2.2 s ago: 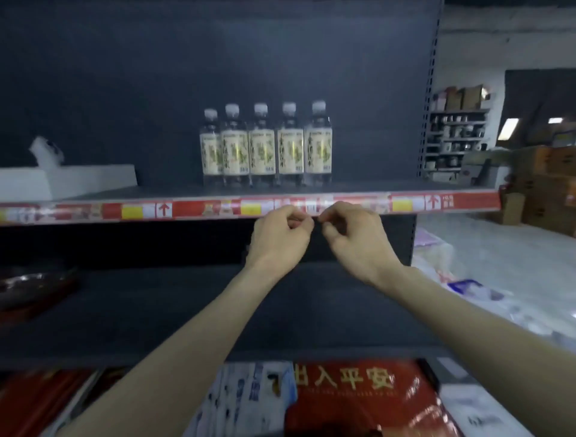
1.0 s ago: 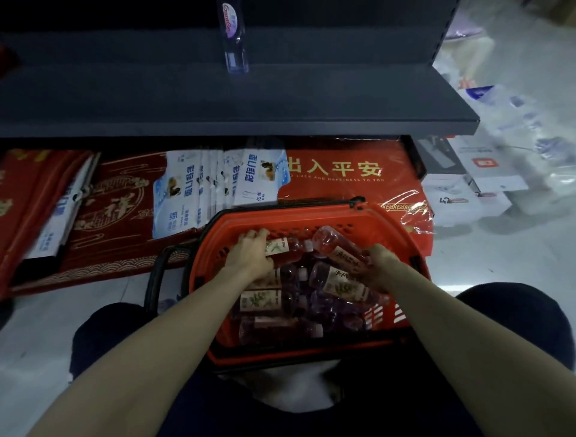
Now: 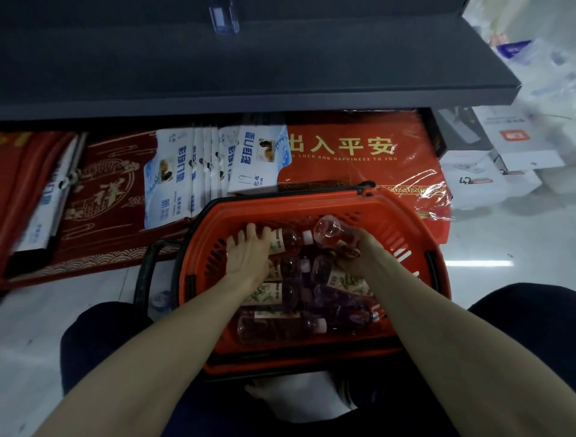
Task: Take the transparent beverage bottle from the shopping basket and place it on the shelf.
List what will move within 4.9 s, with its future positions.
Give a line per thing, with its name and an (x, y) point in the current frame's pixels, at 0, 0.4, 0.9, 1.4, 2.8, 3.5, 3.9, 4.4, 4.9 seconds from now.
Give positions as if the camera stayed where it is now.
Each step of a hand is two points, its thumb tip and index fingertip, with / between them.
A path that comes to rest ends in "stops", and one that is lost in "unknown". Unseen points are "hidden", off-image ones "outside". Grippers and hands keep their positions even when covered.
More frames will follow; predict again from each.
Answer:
clear bottle with cream label: (275, 241) (273, 234) (256, 118) (271, 185) hidden hidden hidden outside outside
clear bottle with cream label: (340, 239) (349, 233) (366, 121) (353, 201) hidden hidden hidden hidden hidden
left hand: (264, 264)/(263, 235) (280, 256)/(260, 226) (297, 118)/(277, 115) (317, 168)/(304, 172) unknown
right hand: (341, 229)/(336, 236) (346, 217)/(344, 226) (353, 116)/(397, 90) (328, 177)/(322, 199) unknown

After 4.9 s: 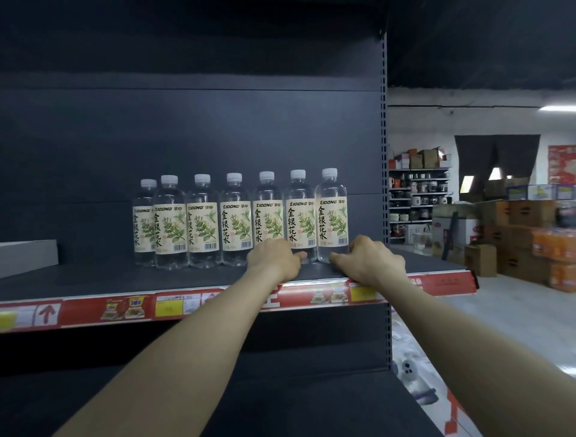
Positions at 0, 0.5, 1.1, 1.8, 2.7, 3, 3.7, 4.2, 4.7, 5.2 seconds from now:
left hand: (306, 250)/(287, 254) (306, 251)/(285, 256) (302, 266)/(299, 268) outside outside outside outside outside outside outside
right hand: (333, 251)/(353, 255) (334, 255)/(350, 258) (320, 266)/(323, 256) outside outside outside outside outside outside outside

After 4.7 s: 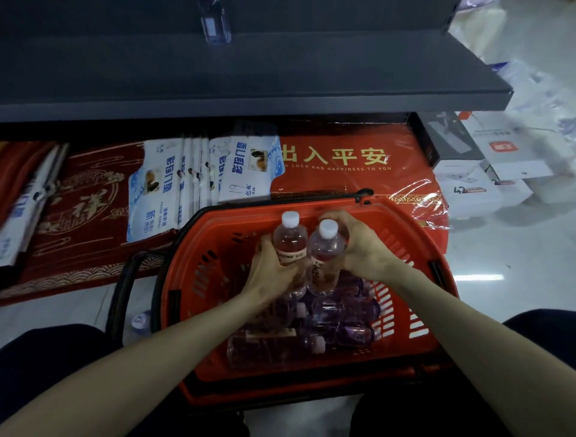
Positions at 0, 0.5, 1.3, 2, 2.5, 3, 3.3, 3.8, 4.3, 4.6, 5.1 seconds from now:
clear bottle with cream label: (290, 254) (290, 256) outside hidden hidden hidden hidden hidden hidden outside outside
clear bottle with cream label: (325, 258) (325, 258) outside hidden hidden hidden hidden hidden hidden hidden hidden
left hand: (312, 261)/(281, 235) (300, 280)/(282, 239) (303, 9)/outside unknown
right hand: (325, 272)/(322, 223) (318, 281)/(324, 241) outside unknown

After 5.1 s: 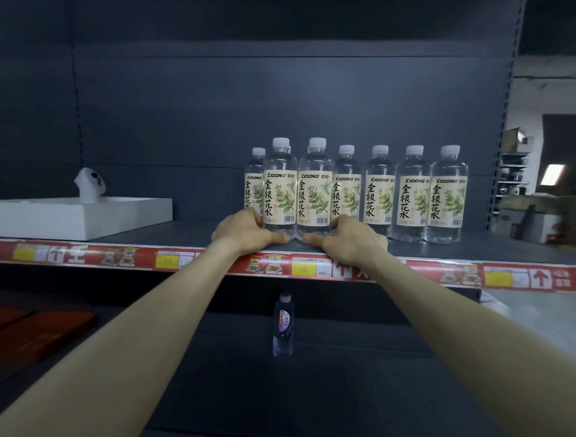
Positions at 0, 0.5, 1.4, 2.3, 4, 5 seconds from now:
left hand: (295, 235)/(264, 226) (278, 233)/(270, 224) outside outside outside outside
right hand: (302, 230)/(332, 234) (312, 223)/(336, 221) outside outside outside outside

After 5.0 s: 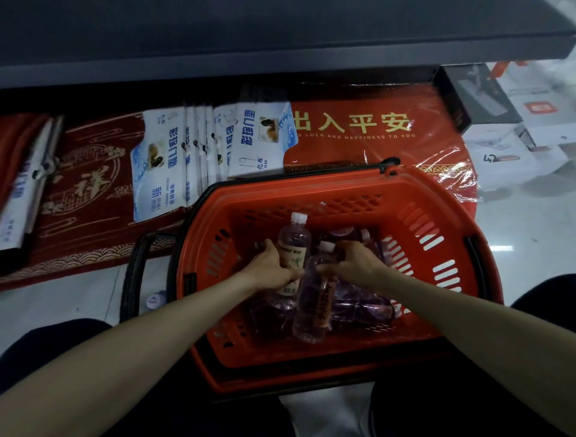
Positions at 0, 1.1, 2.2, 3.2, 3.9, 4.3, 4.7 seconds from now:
left hand: (305, 269)/(264, 235) outside unknown

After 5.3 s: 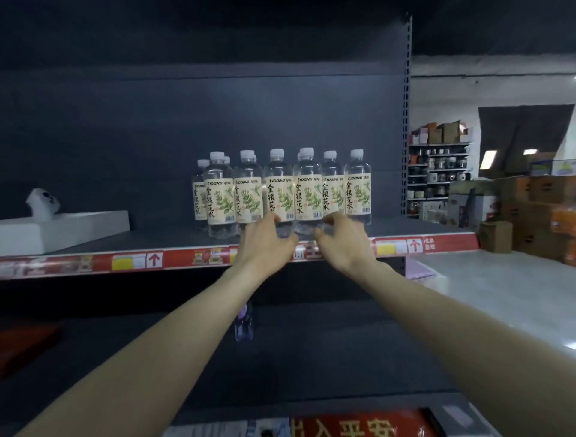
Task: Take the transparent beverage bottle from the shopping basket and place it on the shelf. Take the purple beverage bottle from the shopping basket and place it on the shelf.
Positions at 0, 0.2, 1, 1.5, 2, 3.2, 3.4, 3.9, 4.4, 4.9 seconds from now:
left hand: (296, 232)/(280, 217) (301, 290)/(293, 272) outside outside outside outside outside outside outside outside
right hand: (313, 228)/(323, 224) (325, 287)/(324, 278) outside outside outside outside outside outside outside outside

